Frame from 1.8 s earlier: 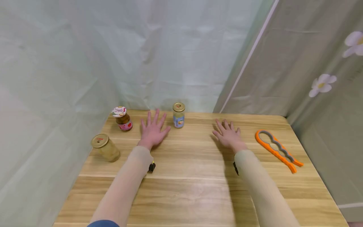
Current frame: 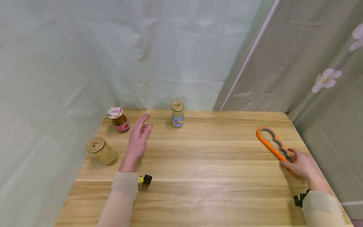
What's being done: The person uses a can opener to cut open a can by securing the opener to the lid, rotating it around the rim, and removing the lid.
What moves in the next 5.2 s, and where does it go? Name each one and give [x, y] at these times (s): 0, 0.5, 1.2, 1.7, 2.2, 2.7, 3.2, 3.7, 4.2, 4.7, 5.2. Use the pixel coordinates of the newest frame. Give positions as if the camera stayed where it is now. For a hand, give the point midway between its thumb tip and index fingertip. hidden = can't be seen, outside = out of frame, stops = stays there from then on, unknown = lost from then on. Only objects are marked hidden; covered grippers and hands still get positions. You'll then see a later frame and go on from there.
orange and gray jar opener: [276, 146] [274, 145] [277, 143] [275, 126] [261, 116] [247, 120] [250, 121] [248, 122] stops
left hand: [144, 120] [146, 119] [148, 121] [148, 121] [150, 121] [151, 122] [156, 121] [163, 113] [172, 111] [174, 112] [175, 113]
right hand: [280, 155] [283, 159] [283, 154] [280, 135] [263, 127] [249, 124] [252, 126] [250, 127] stops

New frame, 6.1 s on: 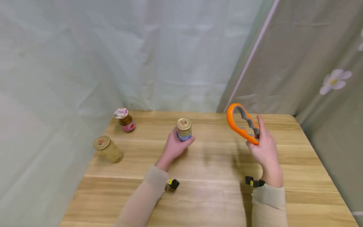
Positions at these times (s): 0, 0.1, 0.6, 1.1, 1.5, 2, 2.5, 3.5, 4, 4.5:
orange and gray jar opener: [244, 124] [241, 125] [223, 131] [209, 138] [204, 142] [204, 144] [204, 144] [204, 145] [204, 145] [205, 148]
small glass jar with blue label: [184, 132] [185, 135] [191, 142] [197, 148] [200, 151] [201, 153] [203, 153] stops
small gold lid with white underside: [184, 124] [185, 126] [192, 133] [201, 139] [205, 143] [206, 145] [207, 146] stops
left hand: [185, 132] [186, 137] [193, 140] [198, 149] [200, 150] [202, 152] [205, 152] [204, 152] [206, 152] [207, 155]
right hand: [249, 129] [246, 129] [229, 133] [218, 137] [213, 139] [214, 140] [212, 146] [213, 144] [214, 144] [216, 147]

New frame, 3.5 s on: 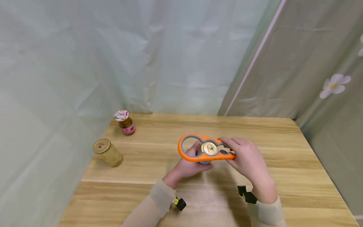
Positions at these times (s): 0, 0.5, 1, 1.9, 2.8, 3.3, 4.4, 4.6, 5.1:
orange and gray jar opener: [206, 148] [207, 149] [208, 151] [209, 155] [210, 158] [210, 159] [232, 136] [236, 133] [245, 133]
small glass jar with blue label: [205, 156] [206, 157] [207, 159] [207, 163] [208, 165] [208, 166] [206, 156] [211, 154] [219, 142]
small gold lid with white underside: [209, 149] [211, 149] [211, 151] [213, 154] [214, 157] [214, 157] [234, 137] [238, 135] [247, 134]
left hand: [206, 155] [209, 156] [210, 158] [212, 162] [209, 168] [209, 171] [207, 160] [211, 158] [218, 143]
right hand: [216, 147] [218, 147] [219, 150] [221, 152] [221, 152] [221, 153] [242, 141] [245, 140] [253, 140]

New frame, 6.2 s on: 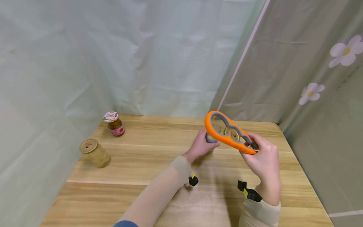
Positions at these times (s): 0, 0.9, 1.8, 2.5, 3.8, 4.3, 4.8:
orange and gray jar opener: [230, 133] [229, 133] [224, 135] [214, 138] [203, 147] stops
small gold lid with white underside: [231, 134] [230, 135] [226, 137] [215, 139] [205, 147] stops
left hand: [212, 137] [212, 139] [193, 133] [190, 136] [198, 142] stops
right hand: [238, 141] [237, 141] [233, 142] [223, 143] [212, 146] stops

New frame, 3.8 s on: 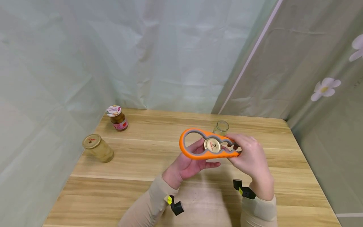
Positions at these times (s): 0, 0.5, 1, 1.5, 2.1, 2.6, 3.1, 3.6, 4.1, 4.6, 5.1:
orange and gray jar opener: [210, 145] [210, 146] [209, 147] [210, 148] [211, 149] [223, 133] [234, 127] [236, 126] stops
left hand: [205, 140] [206, 141] [204, 141] [205, 143] [206, 143] [205, 145] [207, 143] [207, 144] [208, 146] [212, 150] [213, 152]
right hand: [220, 144] [220, 146] [218, 145] [216, 144] [218, 144] [229, 135] [239, 131] [242, 131] stops

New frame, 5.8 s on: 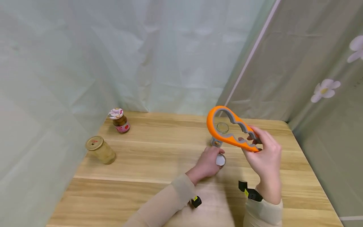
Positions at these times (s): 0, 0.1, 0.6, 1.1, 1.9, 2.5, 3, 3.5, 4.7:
left hand: [216, 161] [215, 161] [214, 161] [215, 163] [218, 163] [217, 159] [216, 159] [215, 158] [189, 143]

